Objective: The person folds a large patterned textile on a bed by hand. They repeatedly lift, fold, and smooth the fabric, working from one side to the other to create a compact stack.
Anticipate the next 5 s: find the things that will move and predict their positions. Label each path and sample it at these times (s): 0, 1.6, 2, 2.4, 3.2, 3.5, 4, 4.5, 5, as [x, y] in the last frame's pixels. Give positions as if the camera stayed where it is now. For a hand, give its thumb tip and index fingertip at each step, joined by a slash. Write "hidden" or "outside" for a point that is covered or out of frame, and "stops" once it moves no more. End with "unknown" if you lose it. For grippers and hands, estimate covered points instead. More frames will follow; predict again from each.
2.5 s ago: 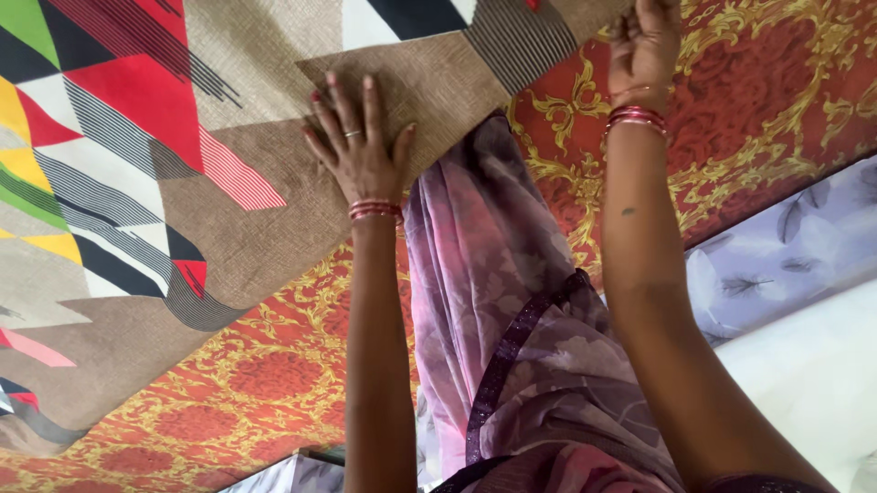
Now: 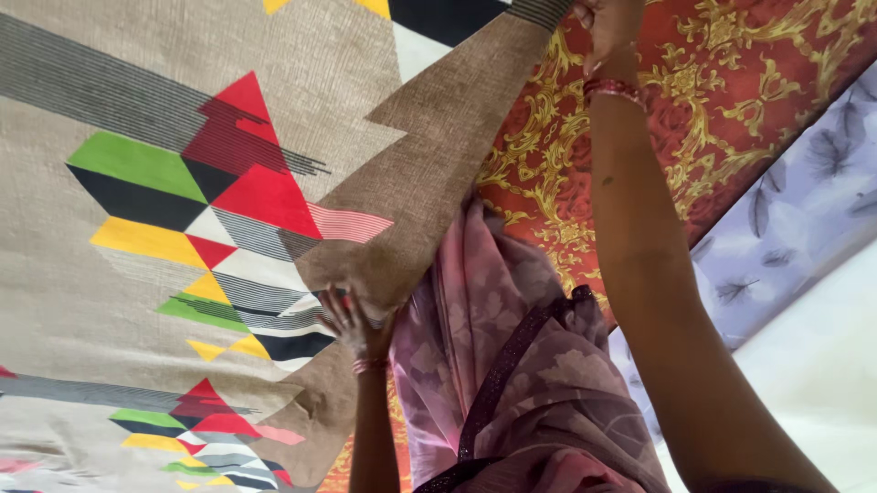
geometric patterned bedsheet: [206, 219] [299, 62] [310, 21] outside outside outside outside outside outside
left hand: [400, 306]/[347, 284] [562, 45]/outside [557, 53]/outside outside outside outside outside outside outside

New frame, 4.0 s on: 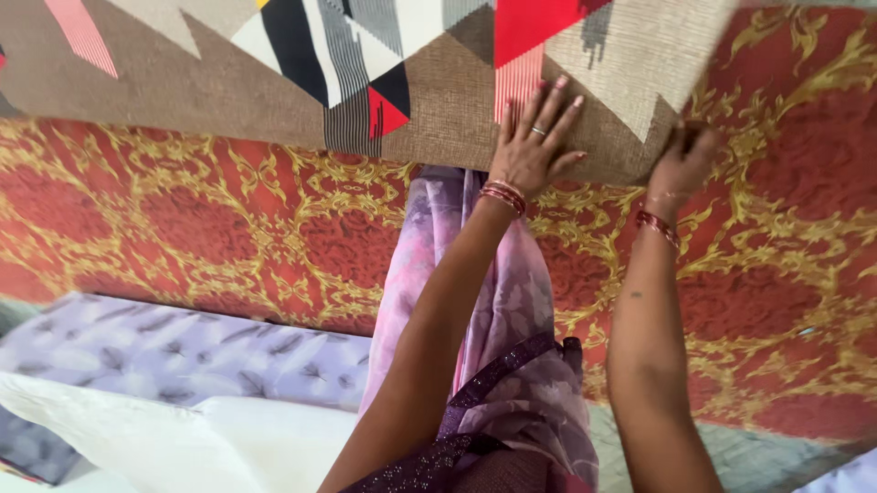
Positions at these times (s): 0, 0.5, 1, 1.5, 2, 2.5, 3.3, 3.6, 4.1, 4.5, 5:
geometric patterned bedsheet: [370, 75] [362, 83] [355, 56] [362, 17] [428, 8] [462, 14] outside outside [504, 32] outside outside
left hand: [580, 151]/[574, 98] [416, 143]/[375, 112] [540, 173]/[549, 125] [614, 152]/[632, 101] [686, 57]/outside [650, 52]/outside [643, 72]/[704, 4] [687, 63]/[733, 5] [707, 59]/[736, 4] [708, 40]/outside [703, 107]/[663, 141]
right hand: [689, 123]/[691, 124] [492, 116]/[522, 73] [660, 118]/[700, 100] [658, 121]/[667, 106] [653, 122]/[661, 104] [619, 154]/[620, 146] outside outside outside outside outside

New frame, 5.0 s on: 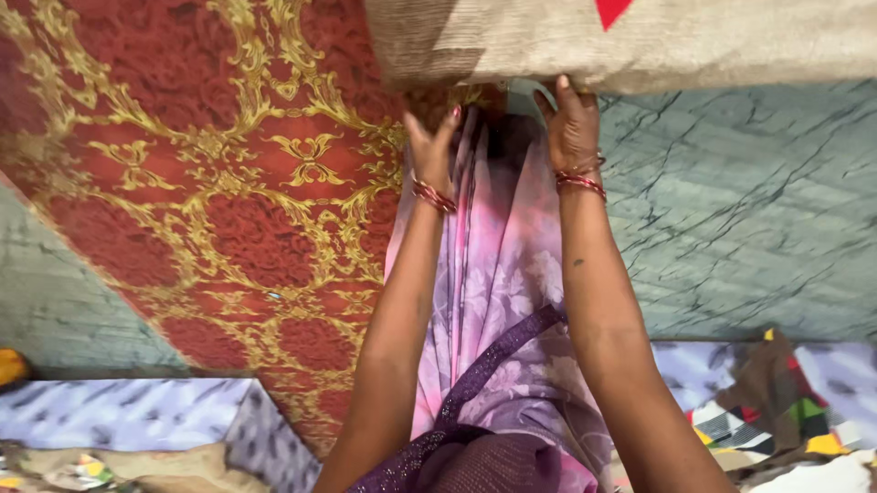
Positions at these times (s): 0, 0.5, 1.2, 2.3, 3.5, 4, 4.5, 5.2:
geometric patterned bedsheet: [610, 44] [620, 28] [629, 13] [695, 37] outside outside outside [843, 1]
left hand: [453, 111]/[412, 93] [410, 95]/[399, 80] [403, 89]/[394, 83] [582, 90]/[568, 81] [685, 87]/[673, 78] [749, 91]/[732, 74] [826, 85]/[815, 72] [862, 77]/[838, 61]
right hand: [561, 82]/[569, 68] [541, 90]/[547, 70] [571, 80]/[577, 66] [752, 70]/[745, 55] [840, 77]/[834, 63] outside outside outside

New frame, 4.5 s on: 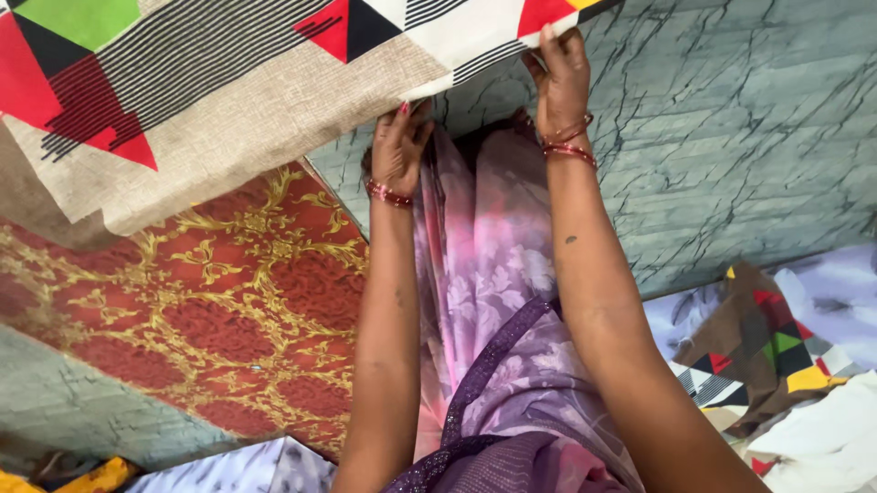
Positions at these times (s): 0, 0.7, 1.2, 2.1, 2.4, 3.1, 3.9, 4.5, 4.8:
geometric patterned bedsheet: [226, 85] [308, 76] [382, 34] outside outside outside outside outside outside
left hand: [401, 113]/[398, 102] [426, 95]/[415, 84] [498, 69]/[490, 56] [589, 36]/[581, 25] [629, 2]/outside outside outside outside outside
right hand: [551, 34]/[545, 32] [622, 7]/[618, 1] [622, 2]/outside outside outside outside outside outside outside

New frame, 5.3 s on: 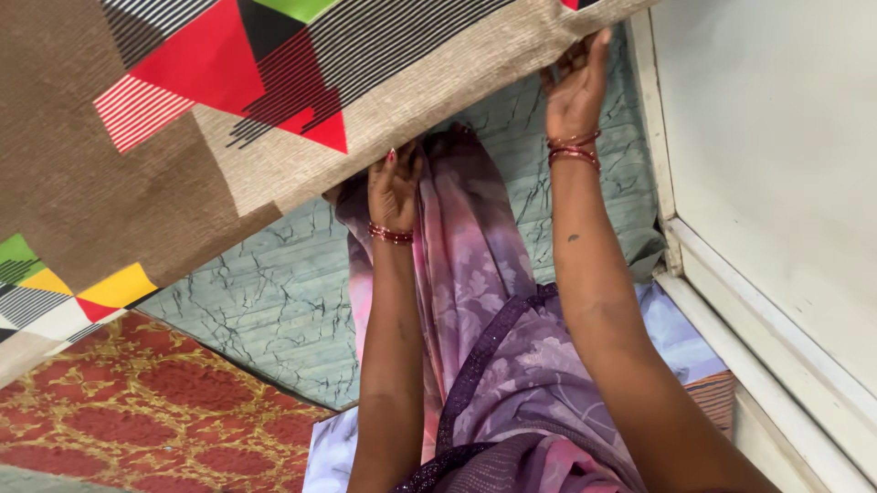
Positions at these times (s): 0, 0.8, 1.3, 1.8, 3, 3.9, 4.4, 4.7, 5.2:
geometric patterned bedsheet: [233, 130] [257, 88] [257, 58] [257, 48] [402, 37] [395, 60] stops
left hand: [392, 159]/[384, 144] [531, 93]/[532, 75] [546, 51]/outside [528, 65]/[581, 29] [535, 71]/[583, 23] [513, 89]/[504, 85] [518, 84]/[508, 76] [513, 90]/[501, 82] [502, 99]/[482, 88]
right hand: [603, 45]/[587, 23] outside outside outside outside outside outside outside outside

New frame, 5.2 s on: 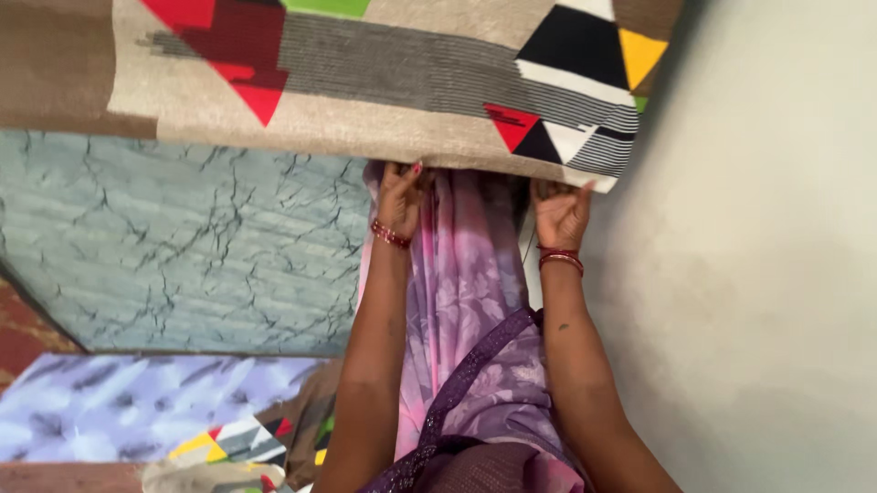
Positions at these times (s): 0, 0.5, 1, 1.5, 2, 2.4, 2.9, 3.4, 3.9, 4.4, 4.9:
geometric patterned bedsheet: [349, 79] [391, 86] [451, 68] [421, 56] [367, 47] [323, 33] [223, 26] outside [174, 8] [66, 62] [62, 69]
left hand: [417, 171]/[408, 152] [401, 165]/[391, 147] [369, 160]/[357, 142] [318, 154]/[310, 145] [252, 143]/[251, 137] [191, 131]/[198, 125] [171, 121]/[181, 130] [102, 132]/[118, 131] [55, 131]/[63, 130] [22, 123]/[33, 112] [39, 120]/[46, 117]
right hand: [585, 183]/[575, 162] [528, 176]/[529, 159] [463, 166]/[466, 148] [392, 158]/[394, 138] [322, 148]/[328, 129] [294, 143]/[296, 131] [174, 145]/[151, 136] [146, 148]/[123, 134] [141, 153]/[115, 133] [143, 156]/[161, 138] [125, 136]/[143, 120]

